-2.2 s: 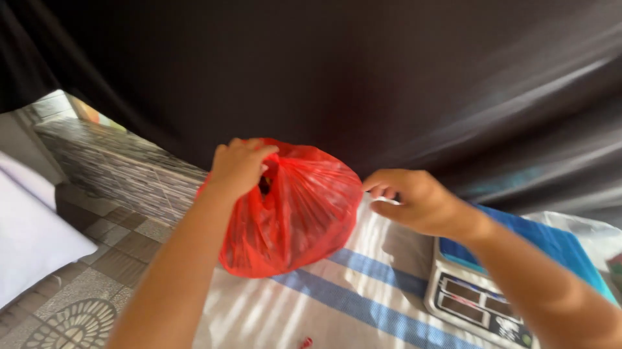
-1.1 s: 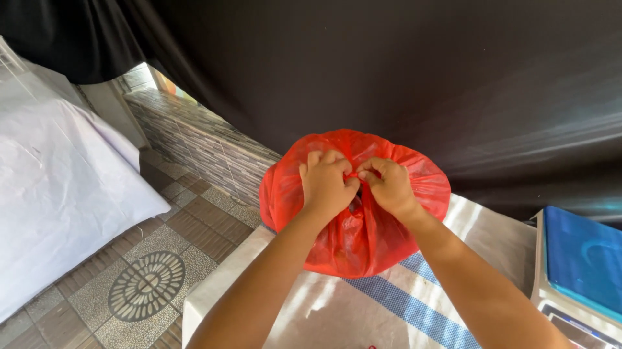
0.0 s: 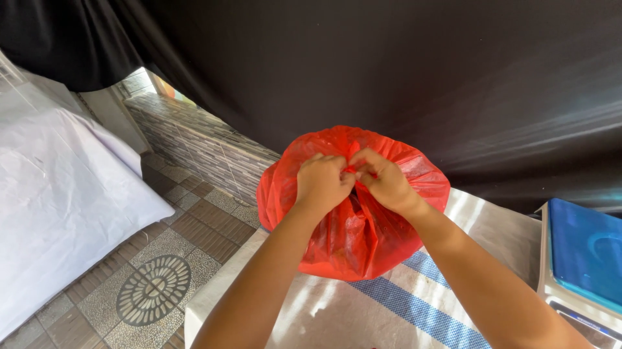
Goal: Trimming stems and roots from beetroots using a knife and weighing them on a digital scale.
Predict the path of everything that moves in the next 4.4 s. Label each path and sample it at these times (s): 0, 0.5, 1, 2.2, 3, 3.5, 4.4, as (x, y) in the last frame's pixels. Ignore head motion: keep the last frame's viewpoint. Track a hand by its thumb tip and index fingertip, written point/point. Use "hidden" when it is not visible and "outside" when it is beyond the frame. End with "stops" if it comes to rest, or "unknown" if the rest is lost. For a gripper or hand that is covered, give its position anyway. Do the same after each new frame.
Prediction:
left hand: (347, 178)/(339, 177) (343, 174)/(346, 179) (351, 169)/(349, 159) (337, 137)/(341, 139) (342, 155)/(345, 153) (342, 164)/(344, 168) (275, 164)/(267, 140)
right hand: (355, 175)/(347, 166) (358, 180)/(351, 169) (363, 176)/(360, 163) (355, 148)/(344, 134) (367, 142)/(361, 143) (354, 150)/(360, 156) (457, 168)/(463, 154)

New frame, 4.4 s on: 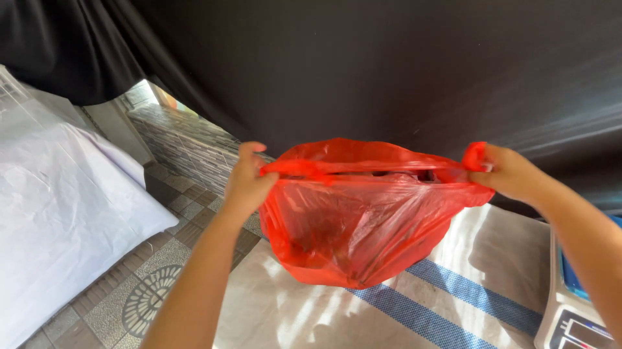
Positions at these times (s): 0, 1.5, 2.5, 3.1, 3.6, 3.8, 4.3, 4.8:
red plastic bag of beetroots: (360, 213) (388, 263) (399, 256) (384, 254) stops
left hand: (276, 175)/(267, 150) (279, 345)/(296, 337) (331, 218)/(333, 209) (251, 206)/(251, 194) outside outside outside outside
right hand: (460, 174)/(467, 160) (498, 303)/(492, 323) (443, 231)/(449, 214) outside/(616, 233) outside outside outside outside

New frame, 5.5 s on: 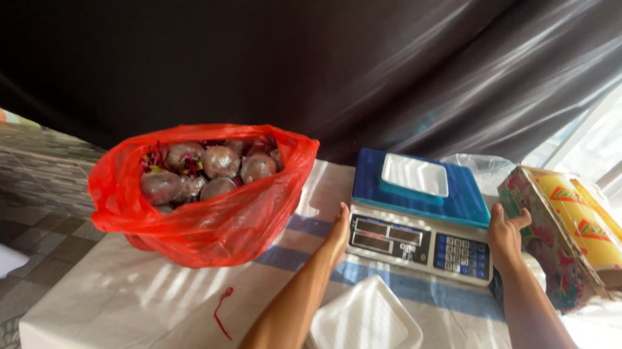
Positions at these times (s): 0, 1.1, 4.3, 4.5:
digital scale with blue platform: (421, 215) (385, 239) (380, 235) (380, 235)
wrapped beetroot with thin stems: (160, 187) (160, 187) (158, 214) (242, 251)
left hand: (342, 206)/(340, 214) (288, 236)/(308, 242) (182, 230)/(144, 195) (246, 266)/(221, 224)
right hand: (499, 208)/(527, 215) (463, 327)/(489, 319) unknown

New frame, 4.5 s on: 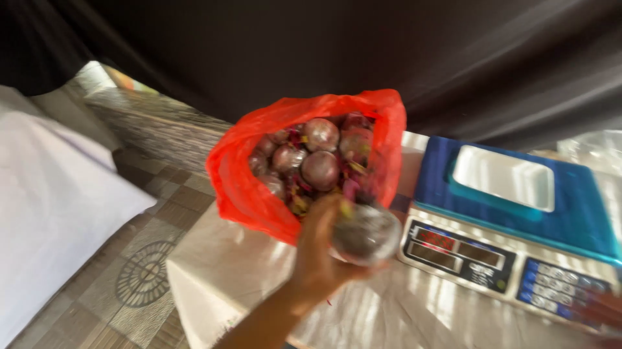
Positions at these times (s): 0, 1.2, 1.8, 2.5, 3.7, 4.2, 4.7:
wrapped beetroot with thin stems: (364, 234) (519, 169) (537, 165) (542, 170) (399, 301) (403, 310) (394, 304)
left hand: (367, 250)/(338, 203) (357, 304)/(357, 289) (352, 301)/(354, 289) (350, 301)/(353, 291) (380, 301)/(416, 296) (394, 334)/(409, 296) (383, 311)/(389, 280)

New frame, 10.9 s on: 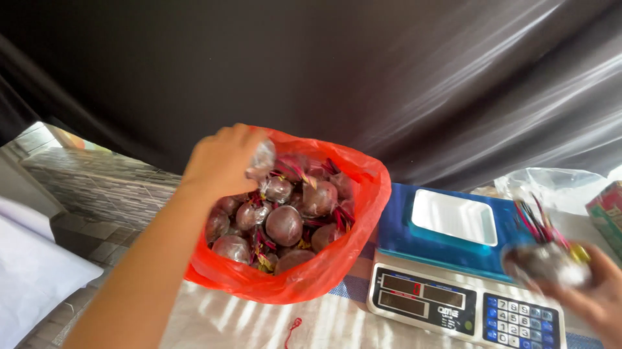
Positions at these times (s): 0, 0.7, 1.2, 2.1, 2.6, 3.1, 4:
wrapped beetroot with thin stems: (547, 266) (478, 215) stops
wrapped beetroot with thick stems: (255, 158) (267, 224) (208, 301) (253, 348) stops
round wrapped beetroot: (319, 197) (319, 197) (319, 197) (315, 199) (299, 195) (286, 192) (286, 192)
left hand: (253, 183)/(259, 143) (264, 247)/(255, 199) (212, 333)/(191, 266) outside/(230, 332) unknown
right hand: (533, 276)/(554, 234) (466, 234)/(475, 198) (484, 229)/(503, 187) (313, 208)/(330, 190) (313, 188)/(317, 180) (305, 183)/(309, 186) (326, 199)/(347, 167)

